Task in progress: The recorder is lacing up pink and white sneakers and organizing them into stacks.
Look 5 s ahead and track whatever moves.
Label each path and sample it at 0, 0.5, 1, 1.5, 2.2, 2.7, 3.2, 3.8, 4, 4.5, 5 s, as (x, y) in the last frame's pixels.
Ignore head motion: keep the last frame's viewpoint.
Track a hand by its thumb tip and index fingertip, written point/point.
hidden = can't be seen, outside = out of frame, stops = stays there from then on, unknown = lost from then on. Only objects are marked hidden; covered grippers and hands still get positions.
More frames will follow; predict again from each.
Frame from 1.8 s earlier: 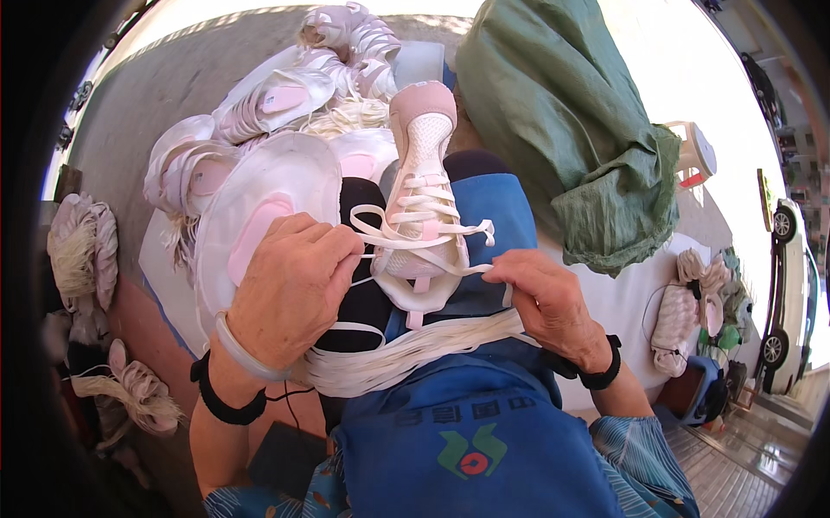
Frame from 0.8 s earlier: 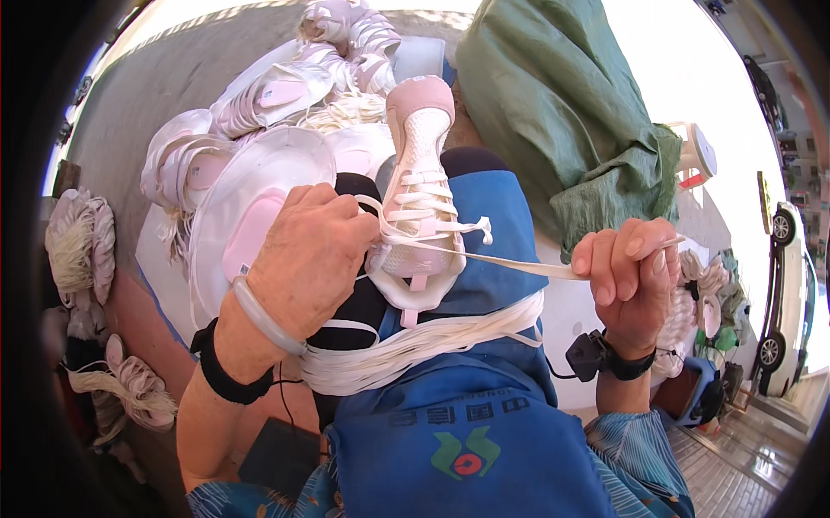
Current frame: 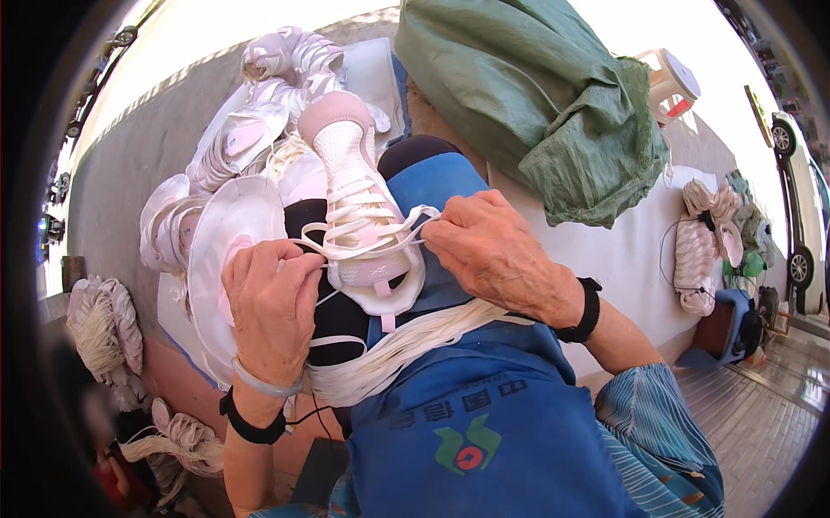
pink and white sneaker upper: (358, 210) (357, 209) (352, 212) (353, 207) (351, 209) (356, 209) (368, 204) stops
white shoelace: (363, 236) (362, 236) (355, 238) (355, 230) (358, 232) (364, 231) (375, 221) (370, 218) (371, 221) (358, 220) (368, 220)
left hand: (315, 273)/(313, 260) (329, 283)/(318, 265) (326, 283)/(330, 269) (327, 280)/(338, 262) (335, 275)/(338, 267) (340, 280)/(322, 266) (351, 269)/(335, 259) (371, 267)/(341, 261) (369, 269)/(342, 262) (353, 271)/(337, 264) (353, 273)/(337, 258)
right hand: (442, 248)/(445, 246) (440, 248)/(447, 251) (423, 258)/(423, 256) (424, 263)/(423, 257) (429, 245)/(433, 240) (422, 270)/(431, 247) (431, 269)/(423, 255) (429, 292)/(404, 272) (406, 338)/(390, 326) (361, 273)/(359, 261) (360, 274)/(366, 266)

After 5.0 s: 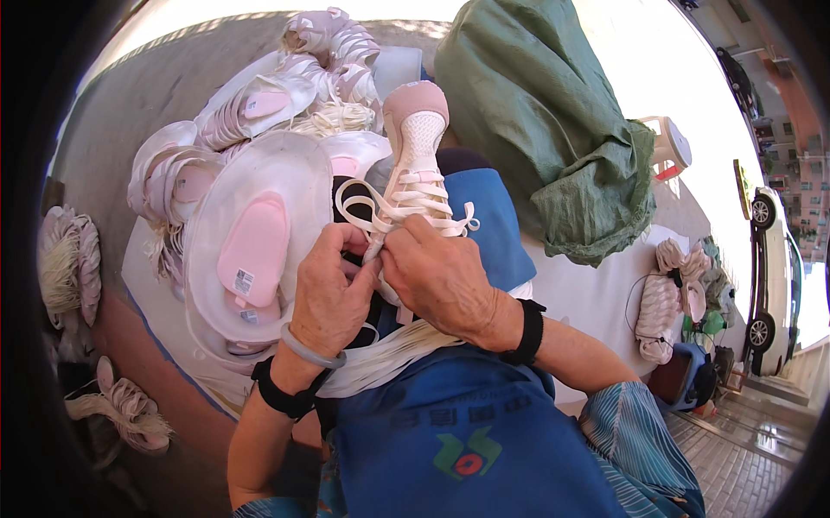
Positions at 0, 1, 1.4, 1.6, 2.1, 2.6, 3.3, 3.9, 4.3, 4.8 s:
pink and white sneaker upper: (415, 192) (408, 194) (404, 194) (415, 191) (412, 197) (396, 197) (402, 193) (383, 199) (384, 198) (398, 197)
white shoelace: (409, 211) (409, 219) (405, 220) (407, 215) (407, 218) (393, 224) (398, 227) (372, 232) (371, 230) (389, 229)
left hand: (377, 260)/(364, 242) (363, 216)/(349, 183) (334, 202)/(324, 185) (330, 240)/(326, 241) (398, 296)/(391, 288) (376, 269)/(390, 279) (368, 253)/(399, 245) (345, 254)/(375, 239) (337, 253)/(370, 234) (381, 278)/(388, 243)
right hand: (390, 262)/(399, 254) (447, 292)/(435, 272) (433, 281)/(431, 268) (446, 224)/(454, 220) (456, 212)/(455, 209) (457, 250)/(463, 216) (442, 304)/(444, 284) (515, 414)/(502, 383) (625, 490)/(581, 483) (625, 516)/(548, 490)

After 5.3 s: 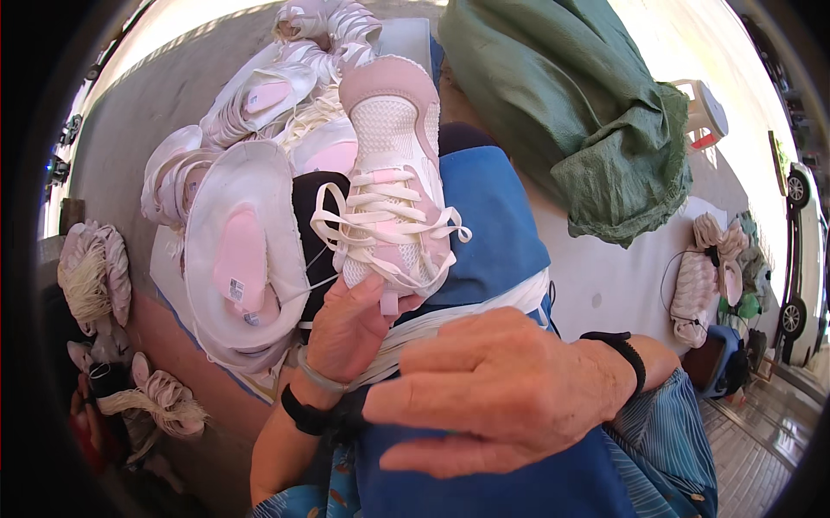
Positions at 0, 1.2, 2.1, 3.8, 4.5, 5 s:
left hand: (376, 283)/(389, 240) (382, 261)/(402, 241) (343, 201)/(338, 231) (362, 258)/(339, 253) (333, 252)/(341, 254) (340, 240)/(347, 249)
right hand: (417, 466)/(400, 422) (431, 312)/(420, 295) (418, 316)/(426, 311) (434, 317)/(446, 315) (432, 303)/(445, 297) (454, 300)/(465, 296)

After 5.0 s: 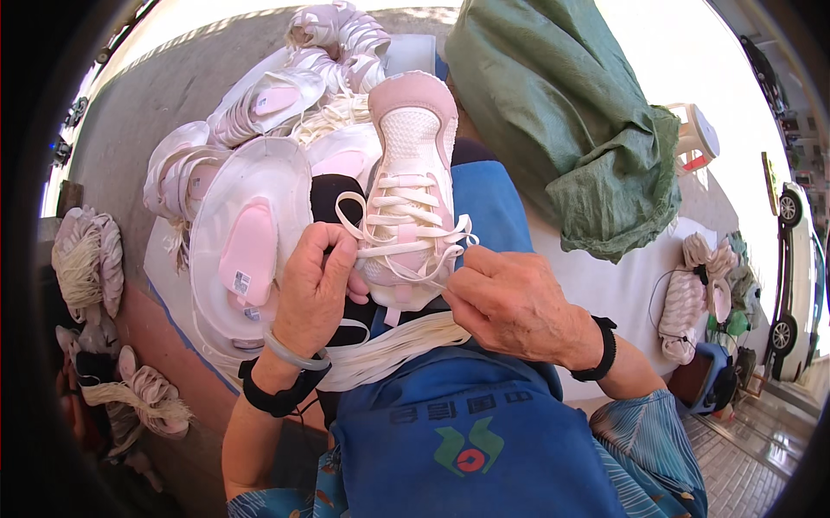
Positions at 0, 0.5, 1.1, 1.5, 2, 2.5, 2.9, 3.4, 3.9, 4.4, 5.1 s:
left hand: (350, 239)/(356, 249) (362, 243)/(366, 248) (355, 260)/(355, 242) (372, 263)/(357, 238) (370, 261)/(350, 217) (364, 261)/(342, 209) (335, 238)/(330, 228) (417, 294)/(400, 285) (413, 276)/(401, 277) (357, 270)/(346, 277) (356, 271)/(342, 277)
right hand: (456, 301)/(467, 297) (488, 331)/(497, 329) (474, 277)/(478, 247) (425, 291)/(417, 277) (470, 283)/(469, 280) (479, 238)/(475, 237) (477, 269)/(480, 268) (434, 296)/(464, 273) (436, 288)/(464, 267) (438, 278)/(454, 259) (447, 243)/(453, 237)

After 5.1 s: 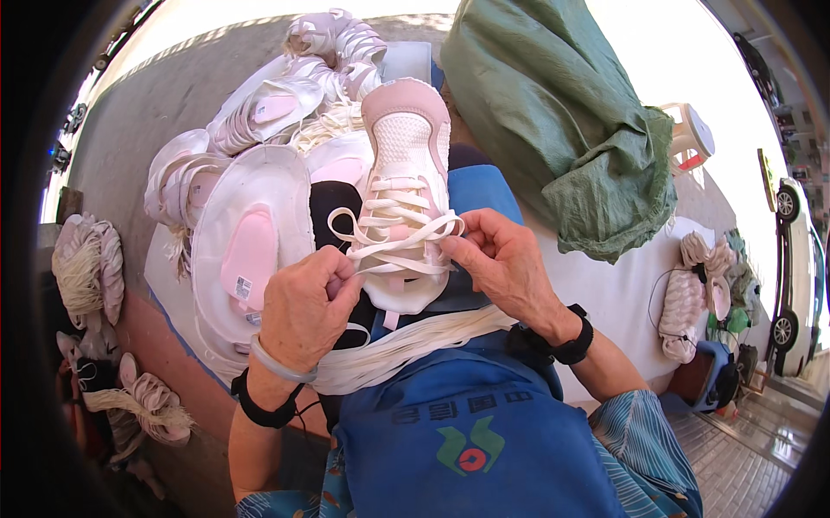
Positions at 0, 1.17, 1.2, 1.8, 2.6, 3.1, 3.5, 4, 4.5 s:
white shoelace: (396, 233) (396, 237) (396, 238) (397, 235) (379, 223) (386, 229) stops
left hand: (357, 275)/(343, 281) (331, 277)/(328, 271) (330, 276)/(327, 271) (338, 241)/(331, 218) (289, 210)/(294, 200) (326, 215)/(331, 227) (334, 210)/(333, 205) (342, 241)/(338, 239) (365, 294)/(361, 298)
right hand: (445, 246)/(450, 240) (447, 281)/(445, 269) (450, 278)/(448, 266) (457, 260)/(462, 238) (399, 268)/(401, 235) (416, 260)/(412, 240) (435, 273)/(444, 254) (428, 268)/(438, 256) (434, 263)/(432, 237)

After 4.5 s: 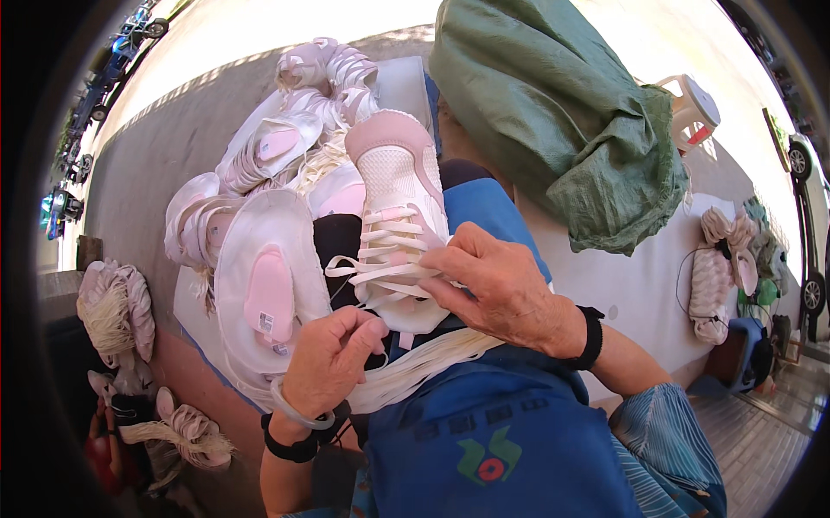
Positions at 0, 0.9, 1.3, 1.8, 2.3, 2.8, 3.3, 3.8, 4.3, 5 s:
white shoelace: (388, 256) (386, 259) (391, 260) (388, 261) (387, 256) (390, 251) (406, 258) (396, 264) (389, 266) (386, 274)
left hand: (374, 321)/(373, 324) (380, 301)/(401, 282) (381, 307)/(406, 281) (379, 308)/(404, 283) (359, 297)/(390, 272) (350, 276)/(386, 256) (358, 279)/(397, 259) (347, 276)/(387, 254) (349, 279)/(382, 253) (332, 281)/(378, 258)
right hand: (433, 285)/(427, 261) (427, 284)/(421, 266) (432, 302)/(424, 282) (417, 312)/(418, 300) (398, 310)/(412, 295) (403, 308)/(401, 297) (415, 334)/(408, 320) (451, 326)/(448, 313) (474, 295)/(476, 273) (461, 289)/(469, 275)

